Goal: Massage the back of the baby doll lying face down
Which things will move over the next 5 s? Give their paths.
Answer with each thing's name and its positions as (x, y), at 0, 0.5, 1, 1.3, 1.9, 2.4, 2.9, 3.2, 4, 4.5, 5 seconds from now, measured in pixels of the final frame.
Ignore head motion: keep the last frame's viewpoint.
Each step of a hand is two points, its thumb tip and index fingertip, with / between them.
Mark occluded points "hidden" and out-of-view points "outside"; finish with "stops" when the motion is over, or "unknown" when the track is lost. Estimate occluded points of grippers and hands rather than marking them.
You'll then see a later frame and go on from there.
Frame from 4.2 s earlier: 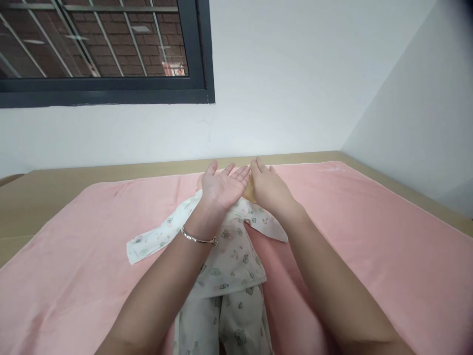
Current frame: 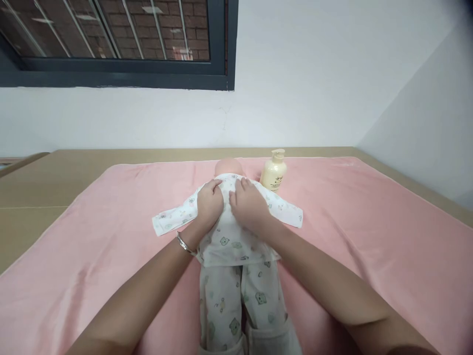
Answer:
left hand: (215, 187)/(223, 181) (217, 190)/(224, 181) (228, 199)/(225, 185) (226, 188)/(226, 184) (225, 188)/(225, 186) (229, 193)/(228, 190) (225, 189)/(227, 190) (229, 199)/(231, 194) (227, 192)/(227, 191) (225, 190)/(224, 182) (227, 193)/(226, 188)
right hand: (230, 193)/(236, 180) (232, 191)/(235, 179) (237, 182)/(236, 174) (232, 204)/(232, 186) (236, 201)/(235, 197) (233, 189)/(236, 186) (232, 203)/(234, 187) (236, 186)/(242, 179) (235, 190)/(239, 191) (233, 191)/(236, 179) (233, 191)/(235, 182)

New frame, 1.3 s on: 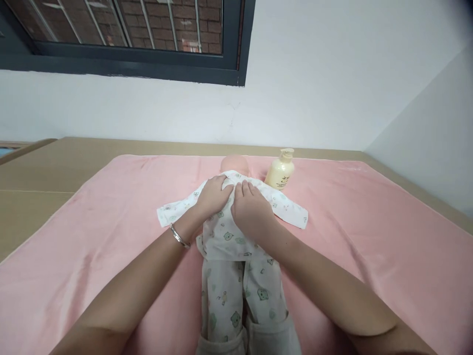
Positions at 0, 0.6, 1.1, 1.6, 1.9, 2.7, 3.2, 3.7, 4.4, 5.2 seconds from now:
left hand: (231, 184)/(231, 180) (230, 184)/(230, 182) (234, 189)/(233, 186) (230, 185)/(231, 186) (233, 196)/(235, 191) (232, 188)/(231, 187) (230, 187)/(229, 178) (232, 189)/(230, 184) (228, 186)/(224, 193) (231, 188)/(231, 186)
right hand: (236, 201)/(237, 183) (240, 198)/(239, 193) (238, 185)/(240, 183) (236, 199)/(238, 183) (241, 182)/(247, 176) (240, 187)/(243, 188) (238, 187)/(241, 176) (238, 187)/(240, 179) (240, 193)/(242, 195) (240, 183)/(244, 181)

